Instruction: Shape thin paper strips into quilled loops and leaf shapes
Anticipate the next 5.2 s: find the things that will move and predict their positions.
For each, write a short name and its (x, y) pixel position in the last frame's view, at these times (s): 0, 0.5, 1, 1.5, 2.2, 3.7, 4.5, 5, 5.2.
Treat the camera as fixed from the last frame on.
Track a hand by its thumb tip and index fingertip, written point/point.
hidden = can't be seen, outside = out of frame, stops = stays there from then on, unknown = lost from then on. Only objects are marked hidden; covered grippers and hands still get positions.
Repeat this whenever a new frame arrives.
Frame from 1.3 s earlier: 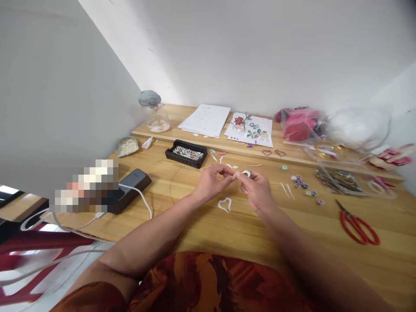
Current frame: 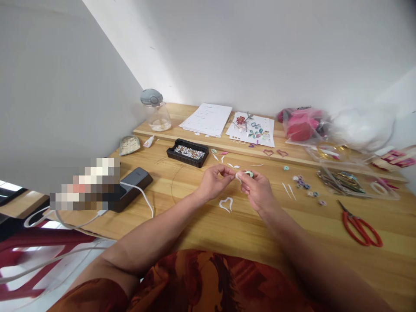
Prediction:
right hand: (237, 173)/(241, 175) (237, 173)/(240, 176) (240, 178)/(240, 176) (243, 185)/(245, 181) (245, 183)/(243, 181) (240, 174)/(242, 176) (239, 173)/(240, 175) (237, 174)/(238, 176) (241, 176)/(240, 175)

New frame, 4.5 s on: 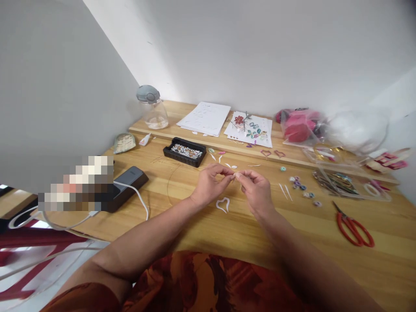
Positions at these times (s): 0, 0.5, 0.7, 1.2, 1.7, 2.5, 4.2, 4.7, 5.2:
curved white and pale green paper strip: (236, 175) (234, 176) (236, 174) (240, 175) (238, 174) (236, 177) (235, 182) (243, 193) (257, 218)
right hand: (236, 174)/(238, 176) (234, 175)/(235, 177) (238, 177)/(237, 176) (244, 182)/(241, 180) (241, 183)/(238, 181) (241, 185)/(237, 182) (239, 190)/(238, 187) (249, 201)/(248, 199) (264, 226)/(264, 231)

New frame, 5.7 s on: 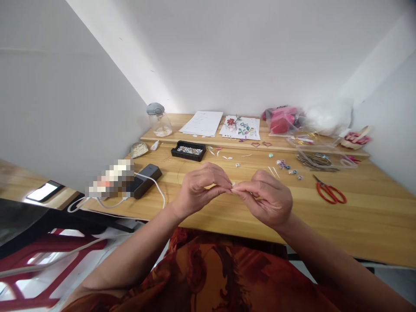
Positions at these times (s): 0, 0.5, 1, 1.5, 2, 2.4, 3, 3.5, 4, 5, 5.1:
curved white and pale green paper strip: (234, 187) (231, 183) (232, 178) (233, 175) (233, 170) (235, 164) (234, 161) (237, 157) (236, 164) (232, 163) (230, 161)
left hand: (232, 194)/(233, 190) (226, 184)/(232, 184) (231, 183)/(232, 178) (221, 174)/(228, 169) (220, 169)/(224, 165) (219, 162)/(225, 159) (232, 165)/(231, 159) (233, 157)/(232, 157) (231, 161)/(229, 165) (226, 160)/(225, 163) (225, 158)/(224, 161)
right hand: (240, 190)/(235, 188) (238, 186)/(235, 184) (243, 183)/(239, 181) (244, 179)/(239, 178) (244, 174)/(240, 171) (245, 168)/(242, 166) (243, 166)/(241, 164) (236, 160)/(239, 162) (236, 159)/(237, 164) (228, 160)/(229, 163) (226, 162)/(228, 164)

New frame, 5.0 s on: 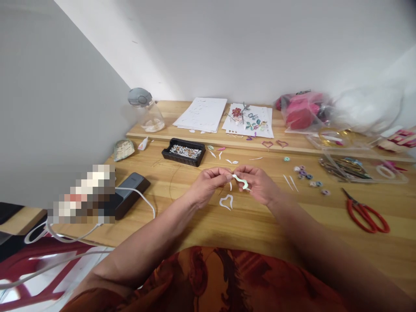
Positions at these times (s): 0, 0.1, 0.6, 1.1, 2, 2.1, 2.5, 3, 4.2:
curved white and pale green paper strip: (239, 179) (237, 176) (228, 169) (228, 177) (232, 173) (227, 168) (223, 166) (223, 168) (222, 165)
left hand: (232, 176)/(230, 179) (231, 173)/(229, 177) (221, 165)/(218, 169) (227, 174)/(225, 176) (225, 168)/(221, 172) (221, 165)/(218, 168) (216, 163)/(214, 165) (219, 165)/(216, 168) (215, 162)/(213, 165)
right hand: (234, 175)/(235, 176) (232, 178)/(234, 178) (224, 183)/(228, 186) (228, 178)/(231, 181) (224, 178)/(227, 179) (222, 178)/(226, 180) (219, 180)/(223, 185) (227, 179)/(226, 182) (219, 180)/(221, 184)

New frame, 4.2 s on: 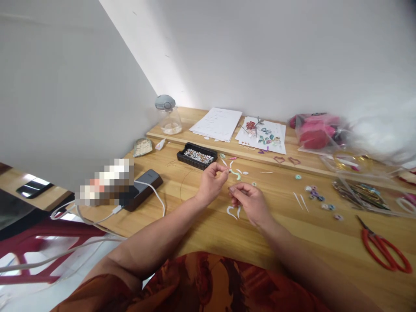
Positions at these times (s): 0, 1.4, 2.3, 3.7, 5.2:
curved white and pale green paper strip: (235, 173) (234, 175) (240, 178) (234, 173) (240, 180)

